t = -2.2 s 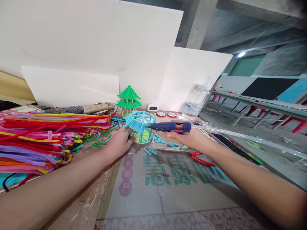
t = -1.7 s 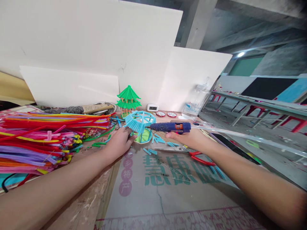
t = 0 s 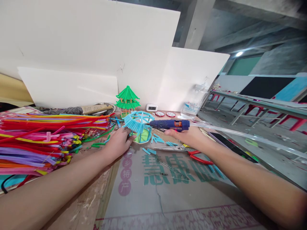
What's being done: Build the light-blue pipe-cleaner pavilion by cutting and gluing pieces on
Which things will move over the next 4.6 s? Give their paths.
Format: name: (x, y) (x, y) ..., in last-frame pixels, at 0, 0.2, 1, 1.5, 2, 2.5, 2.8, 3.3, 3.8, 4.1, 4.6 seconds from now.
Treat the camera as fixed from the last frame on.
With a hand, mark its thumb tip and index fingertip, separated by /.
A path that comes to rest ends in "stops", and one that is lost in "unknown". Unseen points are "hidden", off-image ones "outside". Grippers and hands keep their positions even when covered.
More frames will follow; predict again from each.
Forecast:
dark blue hot glue gun: (170, 125) (170, 125) (169, 127) (169, 126) (170, 124) (169, 126) (169, 126) (173, 124) (171, 116) (160, 113) (160, 115)
right hand: (164, 130)/(161, 128) (163, 131)/(162, 131) (163, 133)/(159, 125) (162, 132)/(160, 126) (163, 130)/(162, 127) (162, 132)/(158, 126) (162, 133)/(160, 129) (170, 132)/(169, 131) (171, 121)/(171, 122) (160, 118)/(161, 117) (163, 121)/(164, 119)

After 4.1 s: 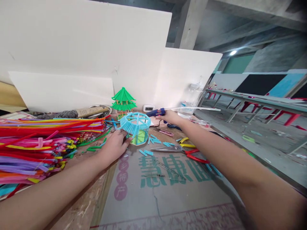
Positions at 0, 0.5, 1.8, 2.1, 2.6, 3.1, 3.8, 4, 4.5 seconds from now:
short light-blue pipe-cleaner piece: hidden hidden (154, 129) (152, 125) (150, 130) (148, 130) (146, 131) stops
left hand: (131, 137)/(128, 141) (131, 137)/(129, 140) (133, 138)/(130, 139) (133, 139)/(130, 139) (134, 139)/(134, 135) (135, 140)/(136, 133) (135, 139)/(136, 133) (134, 139)/(136, 133) (134, 139)/(134, 138)
right hand: (156, 118)/(158, 118) (160, 122)/(161, 120) (158, 133)/(158, 132) (153, 128)/(153, 130) (150, 133)/(151, 139) (149, 132)/(151, 139) (146, 134)/(149, 141) (145, 134)/(148, 141) (144, 135)/(146, 142)

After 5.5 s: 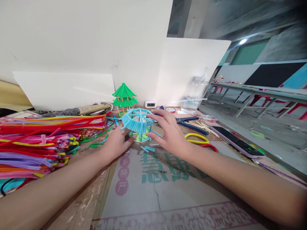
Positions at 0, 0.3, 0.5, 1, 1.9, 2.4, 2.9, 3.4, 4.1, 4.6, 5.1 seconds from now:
right hand: (148, 134)/(147, 117) (145, 134)/(145, 121) (145, 133)/(144, 122) (153, 137)/(146, 128) (149, 133)/(149, 131) (149, 132)/(149, 131) (149, 129)/(149, 131) (150, 142)/(146, 126) (151, 141)/(144, 126) (165, 122)/(166, 124) (174, 125)/(174, 127)

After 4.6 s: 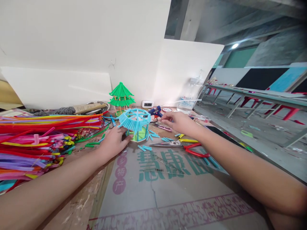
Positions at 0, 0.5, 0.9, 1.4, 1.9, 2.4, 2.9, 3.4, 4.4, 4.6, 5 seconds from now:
dark blue hot glue gun: (156, 111) (156, 111) (156, 111) (156, 111) (156, 101) hidden hidden (152, 114) (154, 115) (153, 114) hidden
right hand: (162, 121)/(163, 124) (170, 125)/(171, 127) (170, 124)/(170, 123) (158, 121)/(159, 114) (158, 108)/(160, 112) (165, 121)/(162, 123) (164, 123)/(171, 130) (161, 128)/(159, 123) (159, 128)/(153, 120) (159, 128)/(155, 122) (159, 126)/(160, 123)

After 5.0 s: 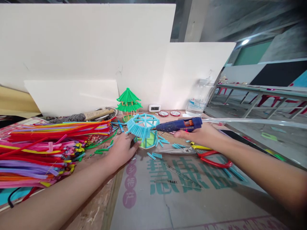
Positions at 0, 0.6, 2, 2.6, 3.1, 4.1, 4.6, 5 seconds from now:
dark blue hot glue gun: (179, 125) (181, 123) (179, 126) (180, 127) (180, 127) (180, 123) (186, 116) (170, 115)
right hand: (170, 133)/(170, 129) (172, 131)/(168, 123) (174, 136)/(175, 134) (175, 135)/(177, 134) (174, 136)/(175, 135) (172, 131)/(174, 131) (182, 126)/(182, 135) unknown

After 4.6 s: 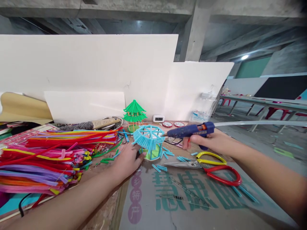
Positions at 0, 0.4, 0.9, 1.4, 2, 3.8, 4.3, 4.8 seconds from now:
dark blue hot glue gun: (190, 131) (174, 128) (165, 126) (168, 127) stops

